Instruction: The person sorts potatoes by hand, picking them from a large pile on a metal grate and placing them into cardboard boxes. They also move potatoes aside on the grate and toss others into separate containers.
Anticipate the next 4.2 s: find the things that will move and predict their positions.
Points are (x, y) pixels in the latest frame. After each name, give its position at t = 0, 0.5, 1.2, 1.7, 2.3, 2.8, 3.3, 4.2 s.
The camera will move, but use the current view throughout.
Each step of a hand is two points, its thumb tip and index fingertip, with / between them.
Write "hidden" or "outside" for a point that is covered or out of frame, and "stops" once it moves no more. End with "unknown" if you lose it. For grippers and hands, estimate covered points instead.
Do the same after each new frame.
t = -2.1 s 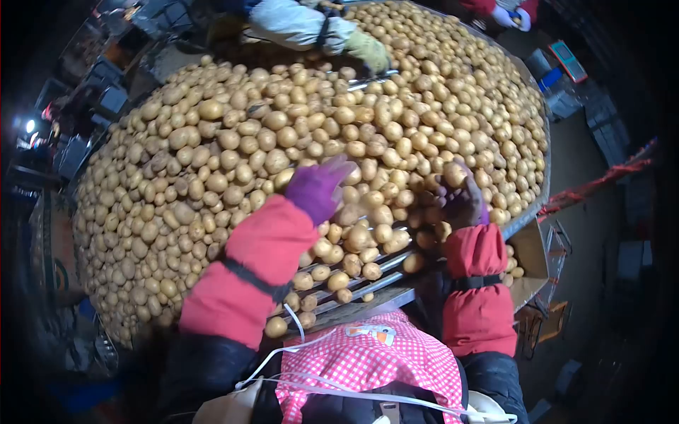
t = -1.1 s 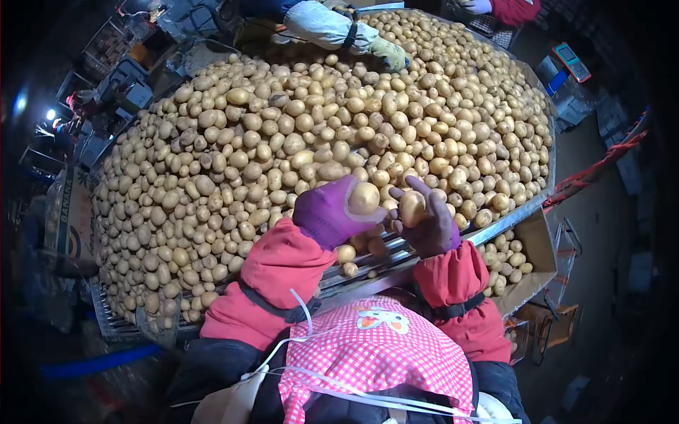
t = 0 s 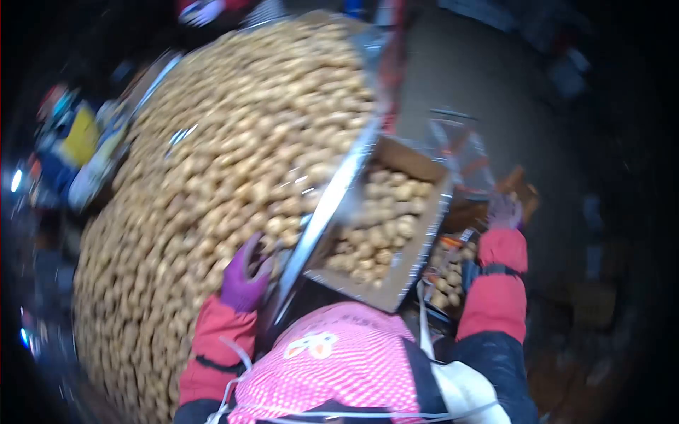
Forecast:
blemished oval potato: hidden hidden (214, 223) (214, 223) (191, 240) (270, 245) (260, 273) (216, 288)
small tan potato: hidden hidden hidden hidden hidden (256, 227) (240, 251) hidden
round tan potato: hidden hidden hidden hidden hidden hidden (192, 258) (200, 285)
left hand: (269, 262)/(259, 235) (195, 333)/(174, 317) (207, 334)/(189, 316) (181, 266)/(171, 249) (178, 258)/(173, 242) (219, 245)/(217, 233) (184, 260)/(195, 249) (182, 279)/(196, 268)
right hand: (518, 200)/(505, 193) (255, 214)/(239, 196) (218, 239)/(212, 232) (237, 218)/(222, 207) (180, 246)/(182, 240) (269, 204)/(247, 211) (234, 240)/(233, 242) (197, 307)/(184, 271)

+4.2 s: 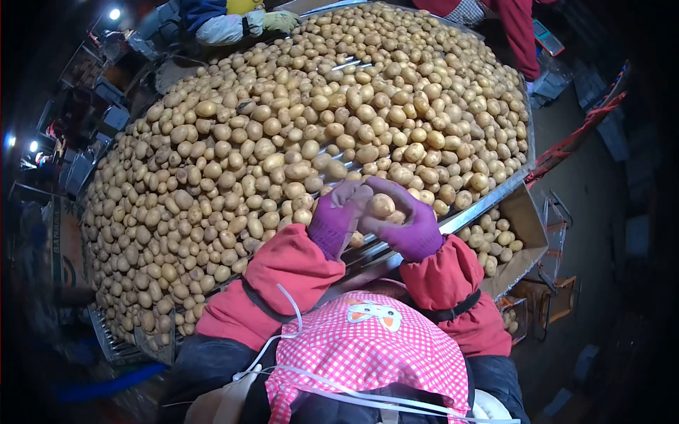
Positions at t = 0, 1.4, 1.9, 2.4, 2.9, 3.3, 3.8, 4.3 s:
left hand: (368, 187)/(376, 186) (250, 249)/(243, 228) (306, 270)/(307, 238) (333, 182)/(340, 153) (364, 124)/(371, 104) (377, 88)/(376, 73) (304, 116)/(300, 101) (293, 298)/(275, 256)
right hand: (365, 225)/(371, 181) (401, 195)/(385, 173) (385, 216)/(373, 204) (404, 149)/(401, 128) (420, 86)/(410, 70) (449, 145)/(450, 127) (455, 176)/(462, 159) (454, 105)/(458, 90)

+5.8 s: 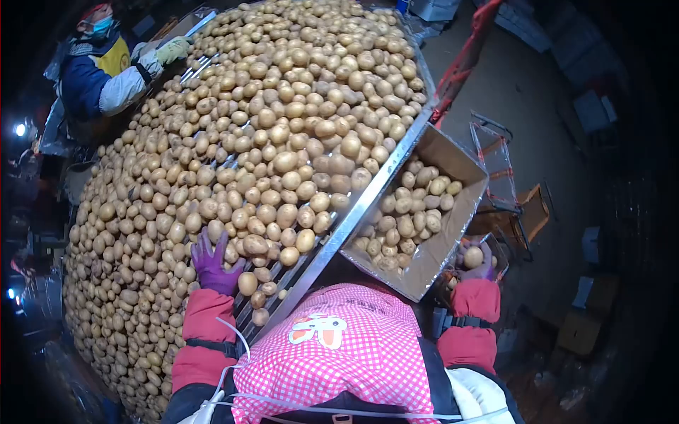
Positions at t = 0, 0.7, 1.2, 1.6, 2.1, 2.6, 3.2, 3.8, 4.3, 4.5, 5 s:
oval yellow potato: hidden hidden hidden hidden hidden (220, 152) (218, 176) hidden hidden hidden hidden
oval yellow potato: hidden hidden hidden hidden (171, 232) (166, 231) (157, 230) (307, 203) hidden hidden hidden
left hand: (241, 261)/(225, 232) (240, 272)/(230, 246) (154, 191)/(137, 185) (232, 161)/(221, 145) (178, 238)/(160, 222) (192, 222)/(184, 208) (151, 226)/(159, 215) (310, 224)/(305, 186) (177, 227)/(169, 211) (164, 220)/(150, 194) (181, 217)/(169, 183)
right hand: (481, 244)/(475, 240) (282, 200)/(276, 182) (291, 206)/(279, 190) (294, 205)/(281, 188) (221, 176)/(205, 160) (207, 152)/(207, 147) (204, 143)/(200, 168) (416, 202)/(413, 188) (393, 198)/(396, 180) (300, 208)/(299, 190) (287, 210)/(279, 197)

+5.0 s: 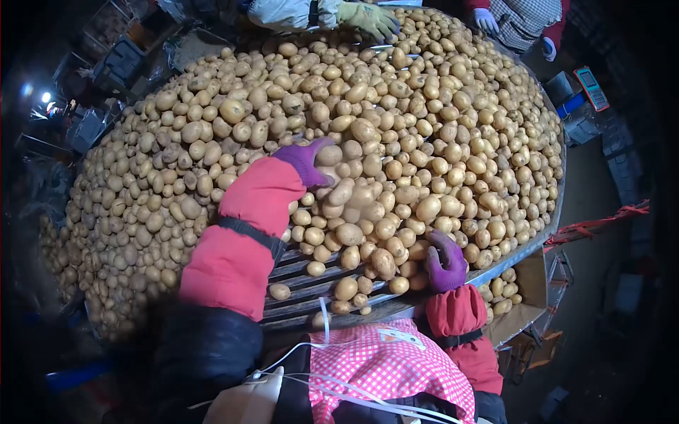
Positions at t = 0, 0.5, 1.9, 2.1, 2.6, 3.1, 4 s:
oval tan potato: (329, 156) (362, 194) (506, 337) (502, 367) hidden hidden hidden
left hand: (327, 181)/(332, 138) (372, 221)/(376, 186) (319, 249)/(313, 221) (323, 274)/(323, 236) (415, 251)/(429, 226) (314, 273)/(314, 250) (310, 180)/(300, 143)
right hand: (432, 251)/(434, 236) (424, 235)/(426, 216) (525, 331)/(510, 324) (516, 364)/(509, 357) (507, 284)/(517, 271) (366, 173)/(375, 142) (429, 247)/(417, 241)

